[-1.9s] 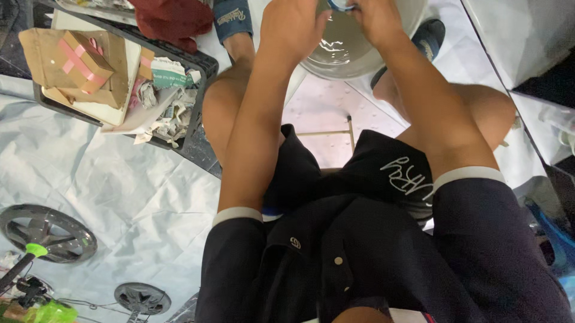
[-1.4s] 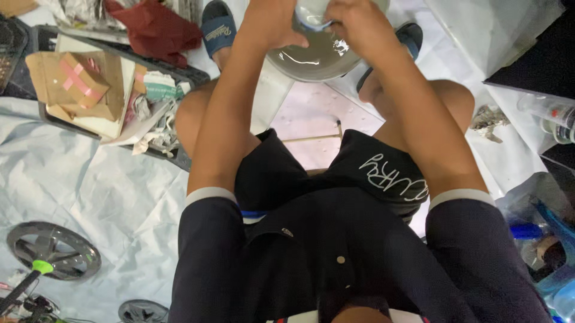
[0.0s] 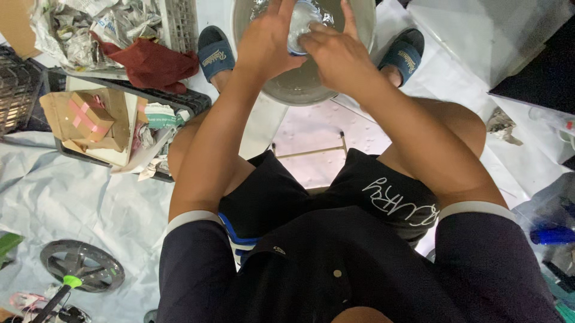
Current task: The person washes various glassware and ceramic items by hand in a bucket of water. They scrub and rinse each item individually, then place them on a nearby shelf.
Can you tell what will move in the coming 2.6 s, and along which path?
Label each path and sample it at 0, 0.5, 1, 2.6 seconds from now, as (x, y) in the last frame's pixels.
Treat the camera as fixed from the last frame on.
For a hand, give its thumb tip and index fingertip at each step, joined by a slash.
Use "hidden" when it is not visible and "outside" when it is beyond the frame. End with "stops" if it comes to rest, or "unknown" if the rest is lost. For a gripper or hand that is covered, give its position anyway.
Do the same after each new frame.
small blue-and-white cup: (304, 26) (297, 24) (281, 35) (294, 26)
left hand: (300, 59)/outside (290, 51)/(283, 9) (270, 53)/(275, 13) (297, 51)/(279, 9)
right hand: (323, 64)/(305, 43) (310, 66)/(288, 41) (323, 30)/(302, 17) (317, 13)/(298, 9)

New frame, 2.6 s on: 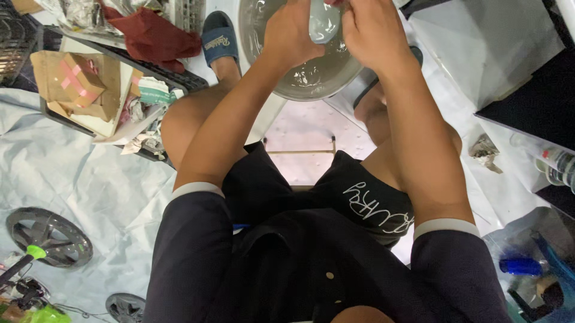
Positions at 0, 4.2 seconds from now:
right hand: (354, 10)/(336, 4) (350, 51)/(342, 35)

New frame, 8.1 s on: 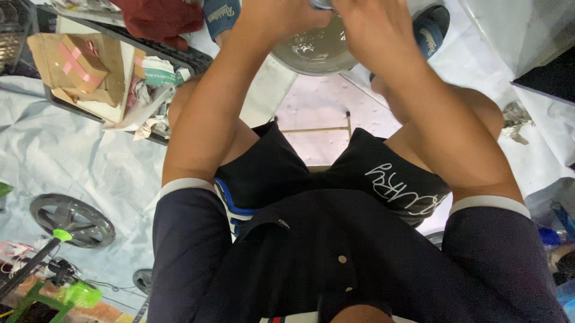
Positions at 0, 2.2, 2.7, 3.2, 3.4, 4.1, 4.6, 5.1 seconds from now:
small blue-and-white cup: hidden hidden hidden (420, 16) hidden hidden hidden outside

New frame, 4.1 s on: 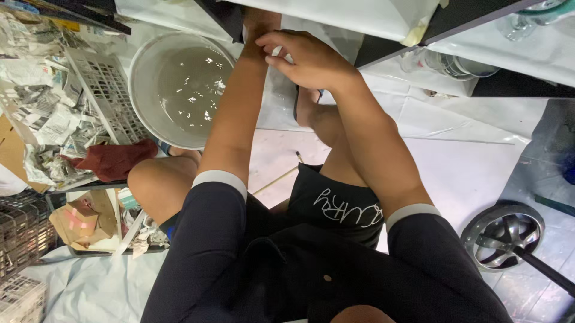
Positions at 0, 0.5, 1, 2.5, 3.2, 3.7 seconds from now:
cream ceramic bowl: hidden hidden outside (289, 103) (246, 94) (225, 79)
right hand: (269, 60)/(262, 43) (290, 27)/(280, 16) outside (295, 151)/(301, 126) (260, 83)/(259, 71) (240, 64)/(235, 55)

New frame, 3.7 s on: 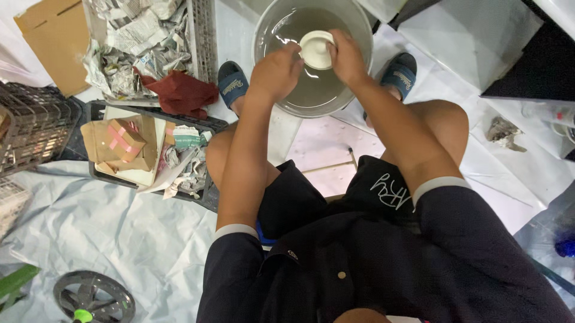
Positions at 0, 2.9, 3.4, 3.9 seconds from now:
cream ceramic bowl: (317, 49) (298, 64) (296, 60) hidden
left hand: (300, 62)/(297, 49) (280, 55)/(279, 60) (283, 65)/(280, 65) (284, 78)/(279, 61)
right hand: (329, 43)/(328, 32) (311, 45)/(315, 48) unknown

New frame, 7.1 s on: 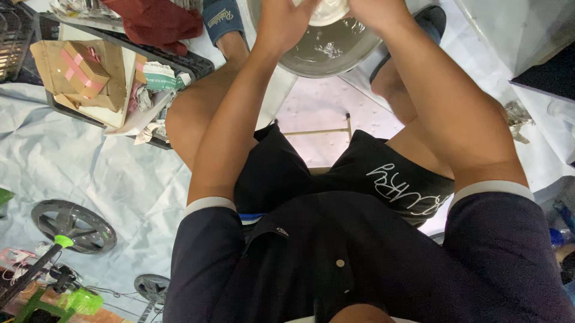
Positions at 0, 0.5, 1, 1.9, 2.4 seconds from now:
cream ceramic bowl: hidden hidden outside (311, 7) (319, 17)

